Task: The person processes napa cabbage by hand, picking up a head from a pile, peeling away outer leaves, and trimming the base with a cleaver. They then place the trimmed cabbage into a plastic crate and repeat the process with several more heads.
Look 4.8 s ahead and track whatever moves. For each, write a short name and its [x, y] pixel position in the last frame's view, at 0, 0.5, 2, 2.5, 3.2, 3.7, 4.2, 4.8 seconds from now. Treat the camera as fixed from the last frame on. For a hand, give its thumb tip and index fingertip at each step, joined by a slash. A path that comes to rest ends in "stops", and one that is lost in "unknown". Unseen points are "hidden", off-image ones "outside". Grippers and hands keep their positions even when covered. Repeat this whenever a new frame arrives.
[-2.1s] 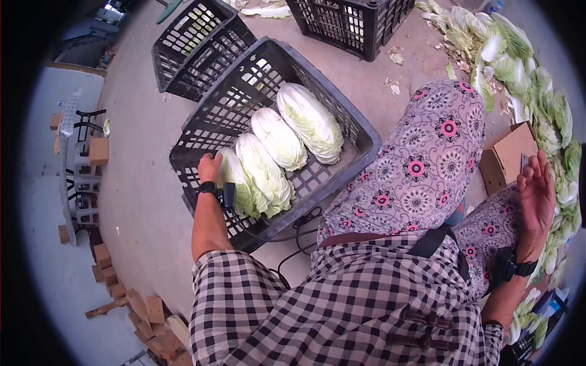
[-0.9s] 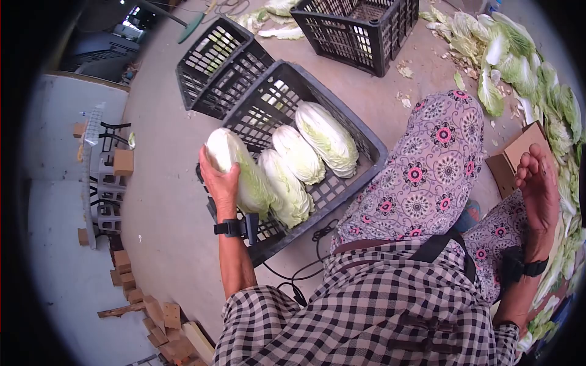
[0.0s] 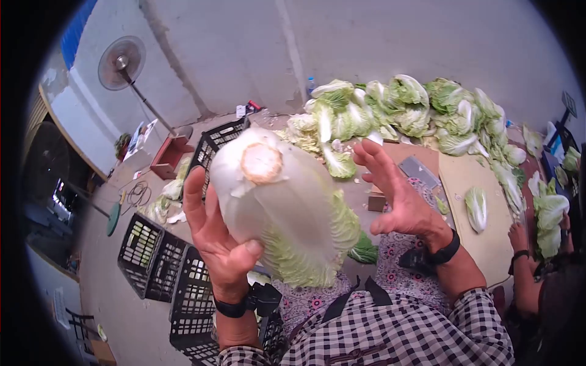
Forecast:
napa cabbage with frilly green leaves: [284, 206] [357, 193] [471, 141] [471, 196] [486, 200] hidden hidden hidden
left hand: [261, 245]/[194, 167] [333, 234]/[315, 188] [336, 188]/[340, 175] [339, 183]/[342, 177] [309, 187]/[314, 179] [204, 272]/[207, 267] [218, 275]/[221, 280] [226, 275]/[218, 279]
right hand: [373, 237]/[367, 141] [389, 179]/[361, 161] [471, 149]/[465, 137] [477, 196]/[476, 195] [469, 148]/[465, 145] [348, 157]/[333, 152] [303, 201]/[299, 198] [316, 203]/[315, 202]

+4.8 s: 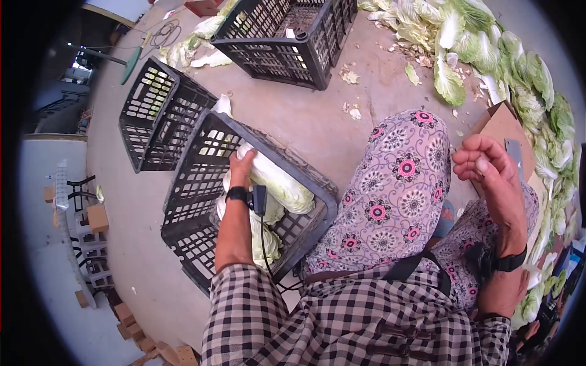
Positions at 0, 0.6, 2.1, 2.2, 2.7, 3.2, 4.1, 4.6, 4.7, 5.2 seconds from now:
large pale napa cabbage: [277, 180] [206, 261] [556, 194] [541, 199] [544, 222] [573, 190] [544, 220] [514, 235] [517, 227] [517, 227]
left hand: [254, 151]/[241, 151] [222, 214]/[135, 170] [521, 264]/[541, 170] [527, 260]/[540, 149] [509, 294]/[517, 198] [558, 268]/[544, 152] [546, 187]/[534, 156] [543, 171]/[529, 145] [543, 169]/[527, 142] [303, 106]/[304, 87]
right hand: [478, 158]/[466, 145] [487, 198]/[485, 132] [575, 213]/[556, 158] [565, 217]/[553, 174] [548, 239]/[547, 205] [554, 271]/[556, 167] [552, 231]/[549, 219] [516, 239]/[509, 243] [514, 236]/[508, 238] [555, 222]/[556, 209]

